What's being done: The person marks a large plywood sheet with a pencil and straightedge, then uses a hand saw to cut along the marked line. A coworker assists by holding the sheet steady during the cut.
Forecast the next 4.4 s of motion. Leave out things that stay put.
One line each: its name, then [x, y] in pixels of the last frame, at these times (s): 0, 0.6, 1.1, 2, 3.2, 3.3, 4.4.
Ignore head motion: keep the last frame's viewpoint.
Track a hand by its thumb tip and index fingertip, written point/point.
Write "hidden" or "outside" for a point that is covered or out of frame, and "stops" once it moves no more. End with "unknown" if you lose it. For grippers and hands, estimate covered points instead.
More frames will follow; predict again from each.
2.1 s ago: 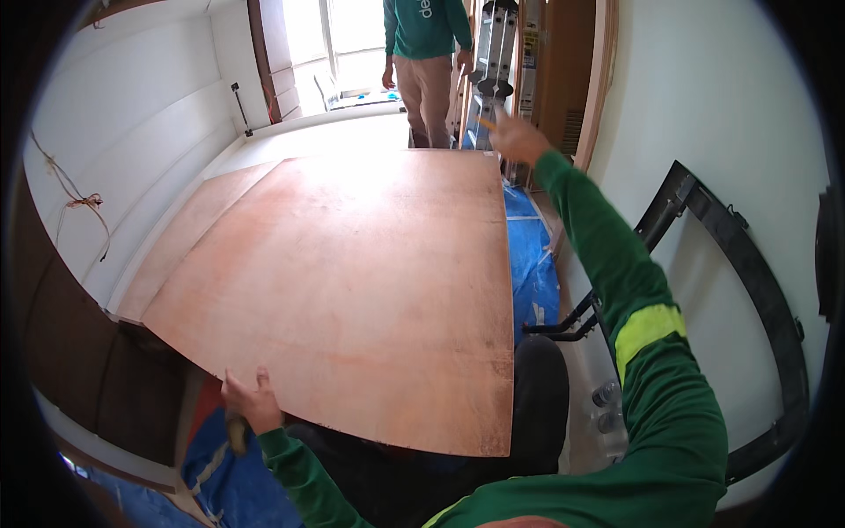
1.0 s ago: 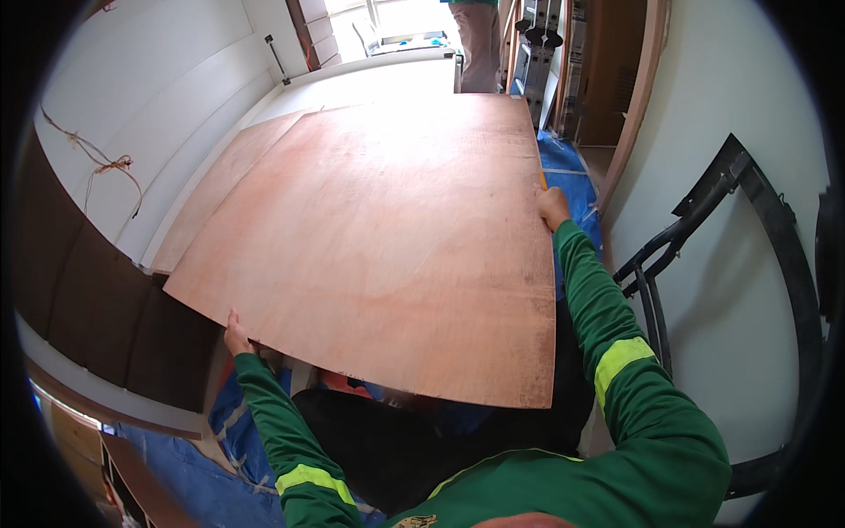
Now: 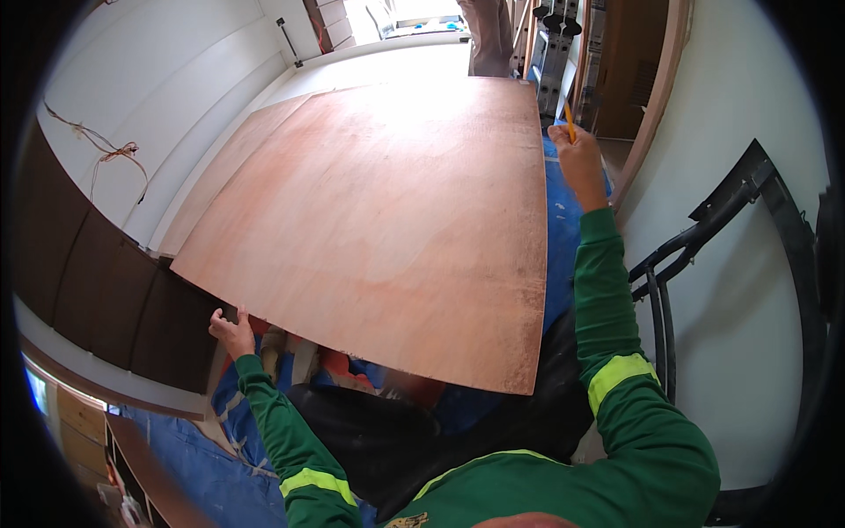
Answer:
yellow pencil: [569, 121] [595, 120] [594, 123] [586, 130] [550, 146] [545, 147] [424, 240]
long wooden straightedge strip: hidden hidden hidden hidden [305, 252] [304, 262] [302, 293]
left hand: [239, 306]/[219, 310] [288, 308]/[274, 300] [289, 312]/[279, 307] [214, 284]/[193, 278] [280, 341]/[255, 319] [285, 345]/[260, 323] [285, 368]/[265, 351]
right hand: [552, 127]/[555, 135] [572, 124]/[568, 130] [572, 125]/[565, 133] [563, 134]/[559, 146] [532, 155]/[531, 164] [526, 157]/[525, 166] [426, 247]/[430, 238]

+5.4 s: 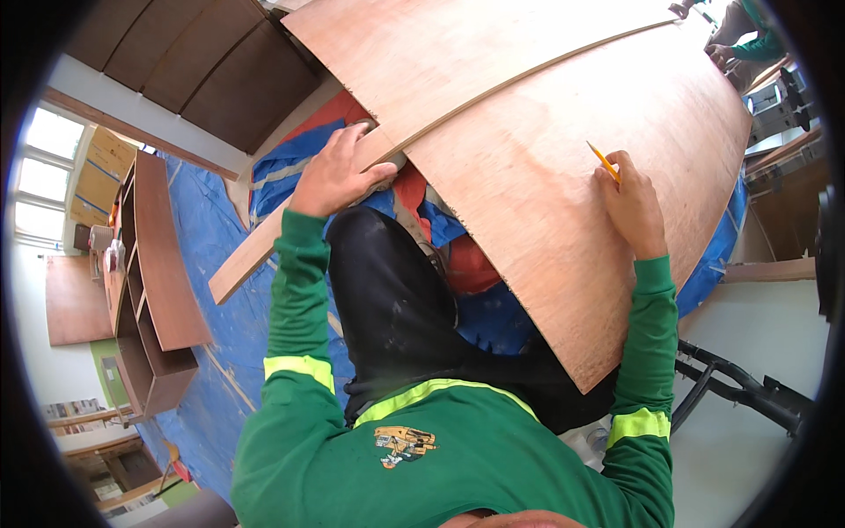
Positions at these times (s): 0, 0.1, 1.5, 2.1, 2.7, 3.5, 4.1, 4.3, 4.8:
yellow pencil: [605, 162] [605, 162] [605, 164] [604, 163] [609, 175] [613, 178] stops
long wooden straightedge strip: [436, 111] [434, 111] [437, 116] [438, 110] [479, 94] [464, 103] [460, 109] [461, 106] [468, 104]
left hand: [395, 171]/[365, 130] [403, 161]/[372, 130] [407, 163]/[376, 134] [405, 132]/[406, 109] [401, 142]/[393, 125] [394, 136]/[393, 129] stops

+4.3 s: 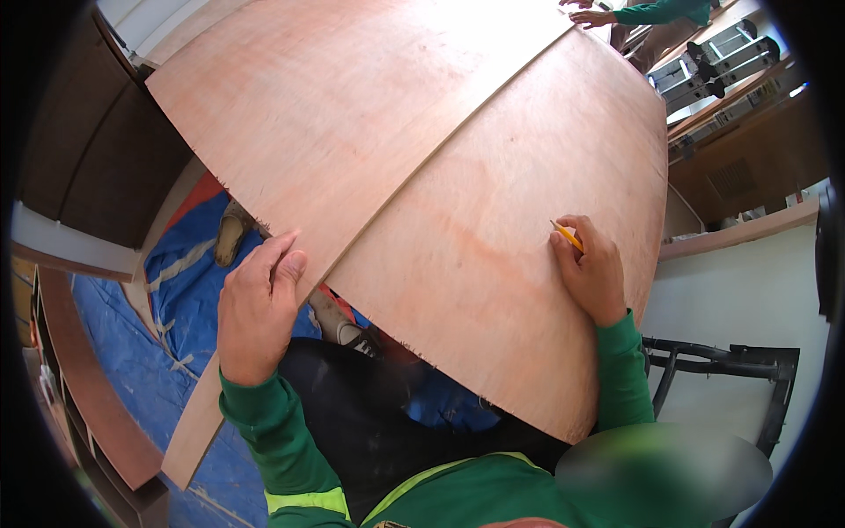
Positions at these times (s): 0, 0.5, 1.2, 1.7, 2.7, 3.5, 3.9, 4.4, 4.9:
yellow pencil: [566, 235] [569, 228] [574, 228] [576, 229] [486, 371] [438, 326] [360, 255] [397, 230] [367, 248]
long wooden straightedge strip: [376, 187] [383, 180] [385, 178] [385, 178] [343, 218] [345, 214] [342, 214] [352, 215] [358, 201]
left hand: [296, 253]/[290, 235] [296, 255]/[287, 242] [295, 254]/[282, 243] [295, 253]/[283, 240] [309, 235]/[309, 219] [311, 237]/[308, 220] [306, 241]/[300, 221] [303, 245]/[297, 226] [302, 247]/[292, 228]
right hand: [559, 234]/[564, 226] [559, 239]/[564, 229] [559, 244]/[563, 230] [558, 242]/[563, 227] [512, 334]/[503, 253] [464, 255]/[442, 247] [372, 211]/[372, 220] [396, 196]/[399, 203] [352, 230]/[359, 244]

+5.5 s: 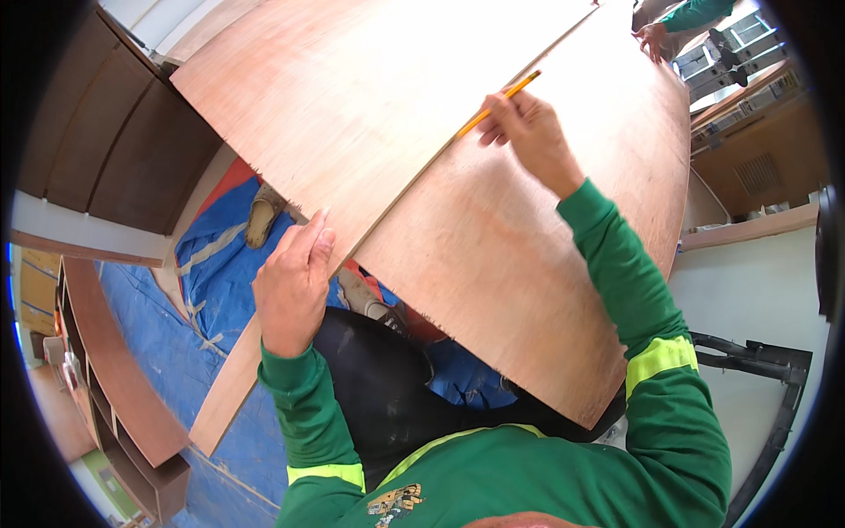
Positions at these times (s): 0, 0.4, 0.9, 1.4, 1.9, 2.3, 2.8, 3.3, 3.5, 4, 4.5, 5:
yellow pencil: [498, 104] [565, 39] [542, 51] [472, 122] [580, 26] [580, 28] [602, 47] [672, 69] stops
long wooden straightedge strip: [393, 178] [407, 165] [410, 162] [403, 163] [421, 153] [427, 149] [420, 153] [437, 123] [440, 117] stops
left hand: [329, 231]/[322, 212] [333, 241]/[343, 207] [439, 138]/[446, 117] [462, 105]/[468, 87] [462, 104]/[465, 91] [461, 105]/[465, 92] [460, 102]/[464, 91] [459, 96]/[462, 87] [457, 94]/[460, 83] [453, 92]/[455, 82] [458, 95]/[459, 84] [459, 95]/[460, 84]
right hand: [493, 98]/[486, 110] [562, 32]/[557, 42] [526, 53]/[532, 63] [450, 125]/[455, 140] [574, 19]/[575, 23] [573, 24]/[575, 29] [596, 33]/[590, 52] [624, 189]/[618, 184] [627, 216]/[627, 204] [616, 222]/[631, 201] [600, 207]/[619, 184] [600, 203]/[619, 183]

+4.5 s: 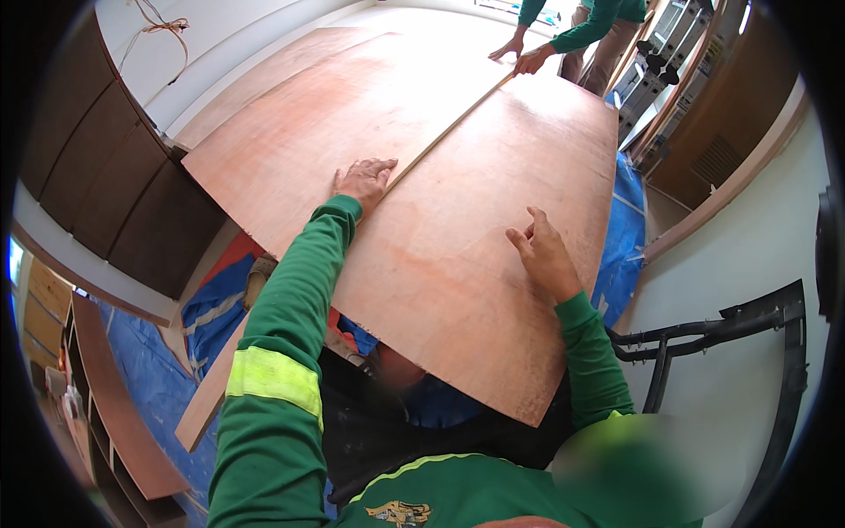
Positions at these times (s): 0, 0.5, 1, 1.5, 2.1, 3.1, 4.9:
long wooden straightedge strip: [380, 187] [382, 187] [383, 187] [375, 197] hidden [380, 196] [277, 227]

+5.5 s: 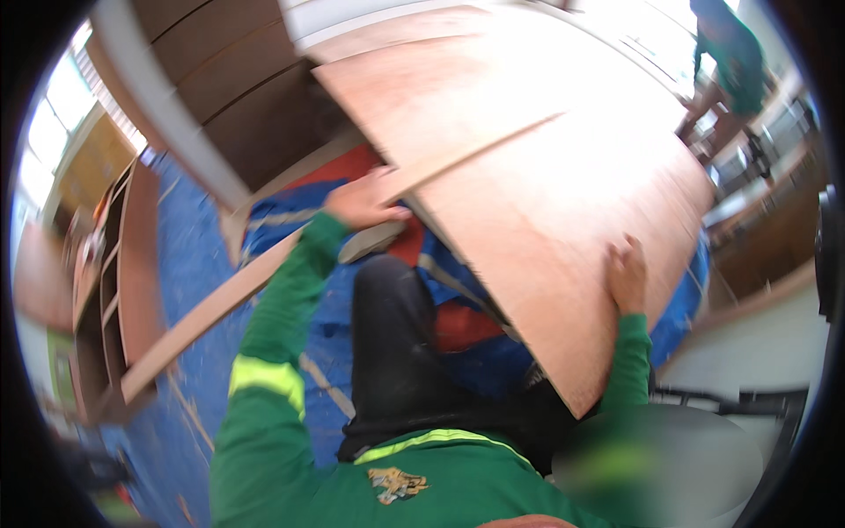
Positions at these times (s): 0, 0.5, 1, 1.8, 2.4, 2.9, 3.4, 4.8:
large plywood sheet: [535, 172] [535, 172] [535, 172] [535, 172] [535, 172] [535, 172] [535, 172] [585, 212]
long wooden straightedge strip: [376, 195] [362, 235] [456, 168] [654, 206] [625, 282] [625, 250] [673, 268] [673, 268]
left hand: [399, 221]/[389, 172] [349, 270]/[342, 241] [350, 301]/[332, 276] [612, 256]/[585, 193] [390, 432]/[370, 402] [544, 348]/[542, 284] [498, 294]/[491, 291] [594, 411]/[596, 404]
right hand: [613, 246]/[627, 235] [622, 240]/[631, 230] [610, 246]/[624, 240] [628, 236]/[612, 206] [717, 203]/[701, 191] [684, 254]/[655, 241] [614, 372]/[595, 338] [701, 364]/[688, 359]

